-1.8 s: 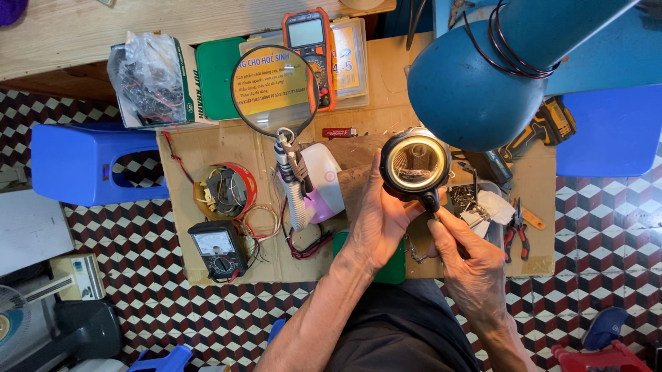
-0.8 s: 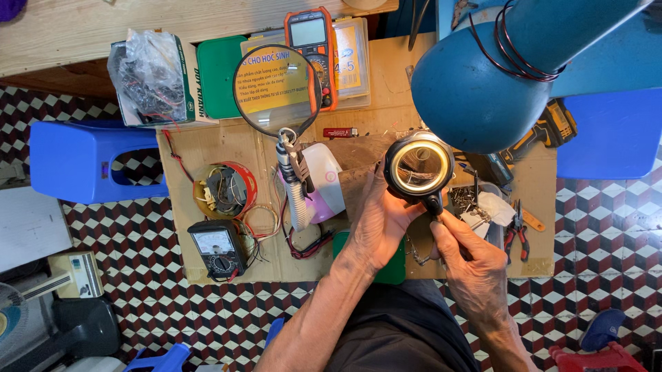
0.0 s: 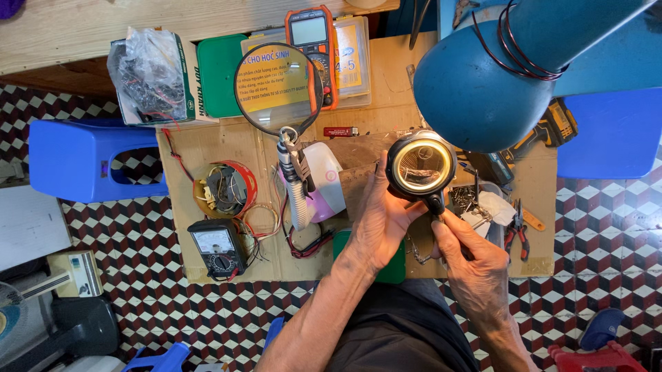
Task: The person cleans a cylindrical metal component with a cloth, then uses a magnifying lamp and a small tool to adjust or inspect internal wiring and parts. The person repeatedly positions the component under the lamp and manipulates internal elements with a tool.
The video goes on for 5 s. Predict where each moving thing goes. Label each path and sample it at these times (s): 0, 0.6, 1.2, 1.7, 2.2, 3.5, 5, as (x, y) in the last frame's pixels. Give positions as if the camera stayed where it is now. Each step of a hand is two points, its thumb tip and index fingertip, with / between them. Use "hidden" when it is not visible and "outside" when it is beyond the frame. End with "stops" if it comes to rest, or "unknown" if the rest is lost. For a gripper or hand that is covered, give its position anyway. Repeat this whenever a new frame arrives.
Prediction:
motor stator with copper windings: (417, 173) (417, 173) (416, 174) (413, 175) (407, 174) (400, 170) (401, 164)
left hand: (379, 159)/(410, 152) (379, 159)/(408, 152) (380, 162)/(403, 153) (379, 161)/(399, 152) (382, 162)/(387, 152) (382, 169)/(380, 151) (383, 159)/(385, 135)

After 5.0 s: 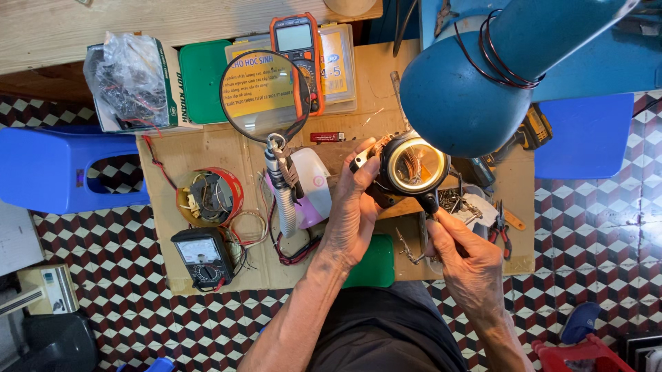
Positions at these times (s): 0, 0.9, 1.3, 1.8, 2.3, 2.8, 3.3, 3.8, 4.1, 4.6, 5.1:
black ring-lit magnifier with clip stand: (416, 168) (415, 161) (418, 160) (413, 159) (412, 159) (419, 179) outside outside outside outside outside
motor stator with copper windings: (388, 168) (387, 167) (389, 163) (386, 159) (383, 161) (382, 163) (380, 181) (351, 178) (354, 176) (357, 167) (354, 181)
left hand: (371, 164)/(372, 140) (375, 156)/(382, 136) (378, 156)/(379, 136) (375, 156)/(373, 135) (375, 155)/(371, 138) (376, 160)/(371, 140) (368, 177)/(365, 149) (340, 176)/(348, 163) (336, 177)/(346, 159) (341, 167)/(349, 152) (338, 183)/(345, 166)
right hand: (432, 234)/(432, 210) (430, 221)/(431, 200) (433, 220)/(432, 198) (431, 220)/(430, 194) (430, 219)/(429, 195) (439, 238)/(439, 212) (585, 258)/(562, 261) outside outside/(661, 1) outside outside

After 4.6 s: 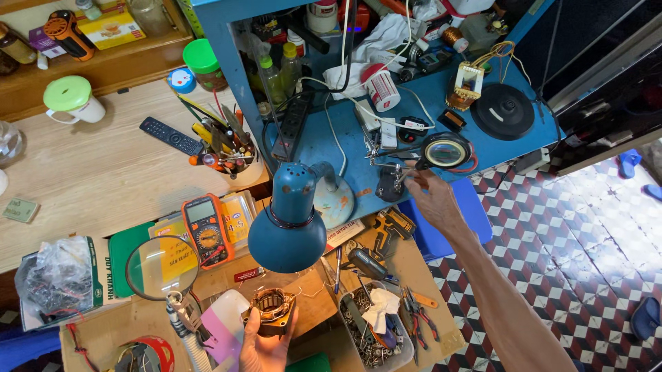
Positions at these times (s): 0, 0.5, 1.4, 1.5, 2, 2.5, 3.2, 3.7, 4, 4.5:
motor stator with copper windings: (271, 310) (274, 325) (260, 329) (263, 316) (266, 303) (288, 305) (293, 300) (289, 304) (290, 308) (291, 300)
long metal tweezers: (363, 128) (353, 127) (334, 125) (345, 128) (403, 273) (363, 298) (358, 292) (367, 291) (430, 248) (430, 190)
left hand: (254, 313)/(264, 299) (257, 330)/(266, 313) (245, 332)/(255, 314) (247, 320)/(257, 302) (251, 312)/(266, 282) (289, 315)/(283, 286) (297, 311)/(285, 283) (291, 314)/(281, 290) (291, 317)/(285, 291) (291, 308)/(285, 283)
right hand: (408, 179)/(409, 161) (356, 131)/(361, 132) (341, 124)/(343, 128) (341, 131)/(347, 133) (394, 272)/(391, 267) (351, 293)/(346, 290) (332, 293)/(338, 281) (356, 286)/(350, 284) (412, 236)/(419, 224) (416, 168)/(419, 167)

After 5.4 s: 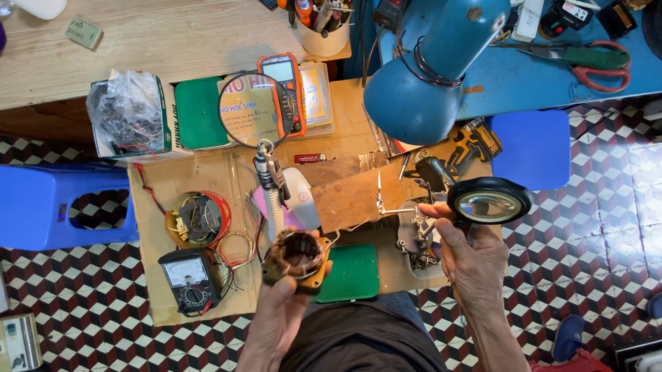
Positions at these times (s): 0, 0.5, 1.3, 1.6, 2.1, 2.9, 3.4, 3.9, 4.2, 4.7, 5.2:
black ring-lit magnifier with clip stand: (478, 205) (417, 191) (395, 199) (400, 219) (412, 174) (404, 170) stops
motor stator with copper windings: (297, 258) (244, 294) (296, 226) (304, 221) (324, 190) (363, 166) (375, 168) stops
long metal tweezers: hidden hidden hidden hidden hidden (415, 212) (442, 245) (476, 202) (470, 196) (463, 194) (453, 194)
left hand: (291, 282)/(292, 238) (232, 309)/(241, 253) (295, 243)/(298, 203) (304, 237)/(301, 196) (323, 199)/(321, 170) (359, 163)/(357, 139) (358, 141)/(387, 141) (359, 145)/(383, 143) (358, 143)/(383, 143) (361, 143)/(384, 140) (360, 147)/(378, 142)
right hand: (448, 224)/(445, 211) (392, 206)/(394, 185) (370, 210)/(369, 193) (367, 224)/(364, 208) (394, 186)/(370, 204) (396, 215)/(381, 217) (472, 221)/(446, 232) (473, 196)/(465, 191) (448, 189)/(456, 182) (432, 182)/(441, 174) (422, 181)/(431, 172)

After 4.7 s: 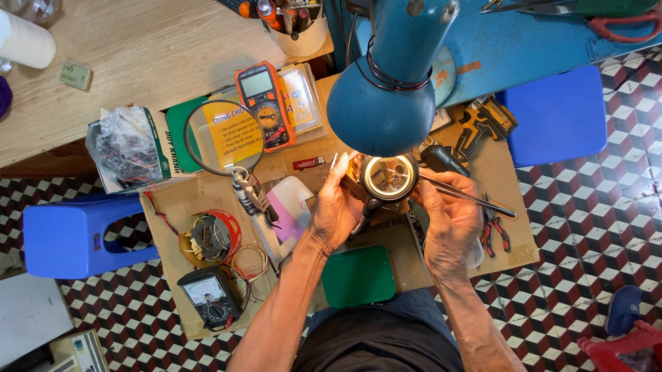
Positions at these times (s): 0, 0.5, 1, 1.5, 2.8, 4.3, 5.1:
long metal tweezers: (463, 195) (453, 195) (453, 193) (451, 185) (450, 184) (434, 197) (426, 204)
left hand: (342, 154)/(370, 143) (342, 157)/(365, 146) (345, 156)/(370, 145) (341, 162)/(359, 146) (344, 159)/(366, 150) (346, 172)/(365, 149) (343, 179)/(360, 155)
right hand: (428, 185)/(438, 174) (417, 184)/(427, 172) (415, 180)/(425, 169) (416, 175)/(426, 164) (414, 174)/(421, 163) (397, 187)/(403, 169) (392, 190)/(401, 170)

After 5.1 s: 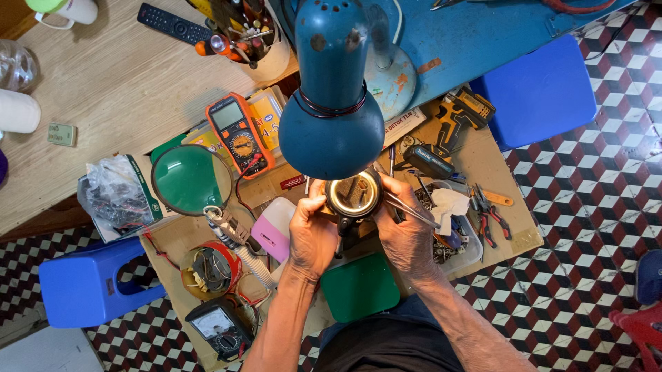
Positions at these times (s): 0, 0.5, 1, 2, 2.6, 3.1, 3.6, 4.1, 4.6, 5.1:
long metal tweezers: (407, 209) (405, 209) (406, 206) (407, 186) (413, 186) stops
right hand: (372, 198)/(377, 177) (369, 200)/(375, 177) (370, 198)/(376, 177) (373, 183)/(376, 169) (377, 183)/(380, 170) (376, 183)/(380, 169) (375, 184)/(378, 171) stops

